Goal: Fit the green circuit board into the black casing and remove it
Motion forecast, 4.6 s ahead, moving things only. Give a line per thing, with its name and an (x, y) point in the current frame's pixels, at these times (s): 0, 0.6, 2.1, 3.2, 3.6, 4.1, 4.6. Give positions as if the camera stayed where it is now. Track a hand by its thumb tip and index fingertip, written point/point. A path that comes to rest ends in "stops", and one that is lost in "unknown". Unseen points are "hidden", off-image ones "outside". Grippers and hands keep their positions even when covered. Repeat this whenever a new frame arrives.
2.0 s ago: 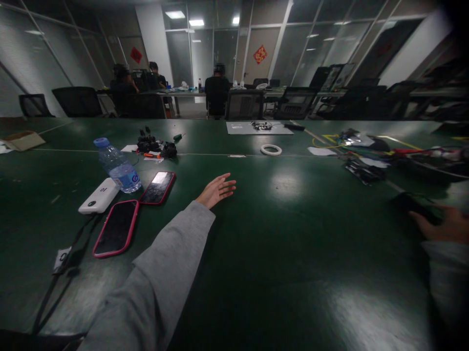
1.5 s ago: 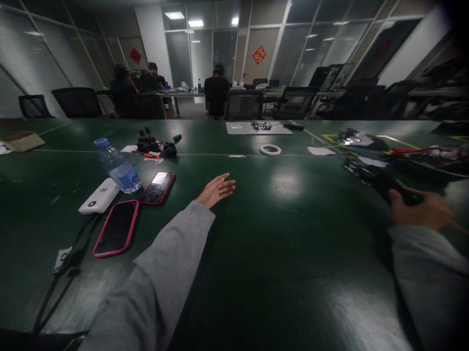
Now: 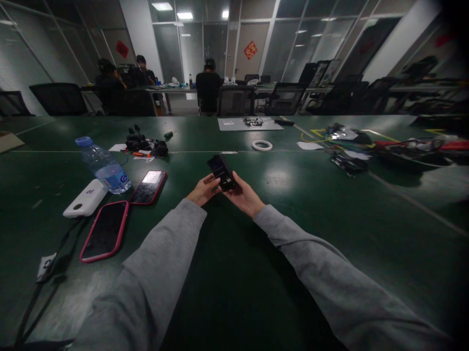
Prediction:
black casing: (221, 173) (221, 175) (219, 176) (212, 176) (211, 180) (218, 174) (214, 180)
left hand: (219, 180)/(220, 174) (219, 180)/(218, 176) (216, 178)/(215, 175) (206, 166)/(214, 173) (203, 165)/(215, 169) stops
right hand: (232, 172)/(229, 176) (230, 177)/(225, 179) (224, 182)/(224, 175) (218, 184)/(219, 172) (221, 172)/(218, 179) (216, 182)/(224, 168) (211, 189)/(216, 173)

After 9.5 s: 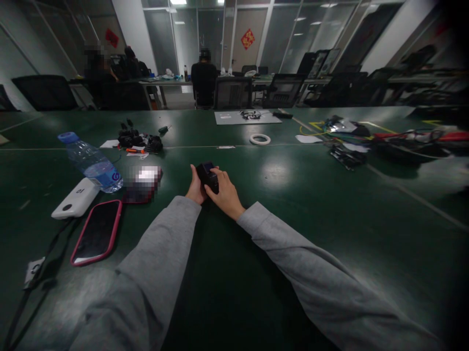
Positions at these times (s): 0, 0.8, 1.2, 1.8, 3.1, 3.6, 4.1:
black casing: (208, 176) (210, 176) (213, 171) hidden (362, 187) (381, 189) (381, 189)
right hand: (207, 186)/(210, 172) (208, 186)/(212, 171) (214, 178)/(219, 165) unknown

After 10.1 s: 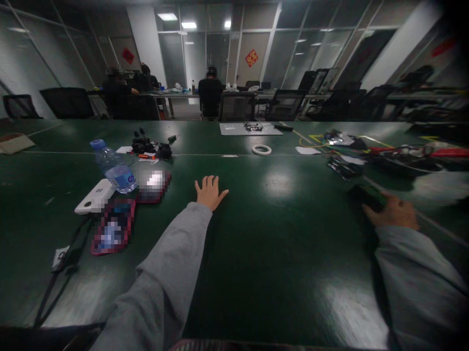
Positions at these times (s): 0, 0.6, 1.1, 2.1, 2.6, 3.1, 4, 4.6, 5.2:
black casing: (366, 198) (364, 191) (226, 173) (222, 175) (223, 175) (220, 176) (221, 178) (231, 172) (213, 180)
green circuit board: (370, 194) (367, 187) (226, 170) (222, 174) (223, 174) (220, 176) (221, 178) hidden hidden
left hand: (227, 190)/(219, 177) (227, 187)/(228, 183) (231, 173)/(229, 172) (225, 179)/(223, 171) (225, 178)/(223, 170) (221, 172)/(221, 169) (220, 172)/(218, 169) (218, 169)/(220, 170) (201, 168)/(218, 170)
right hand: (364, 203)/(386, 194) (352, 198)/(374, 186) (229, 182)/(230, 170) (226, 177)/(226, 174) (226, 177)/(225, 172) (224, 178)/(224, 171) (222, 181)/(224, 172) (230, 180)/(235, 165) (211, 191)/(219, 173)

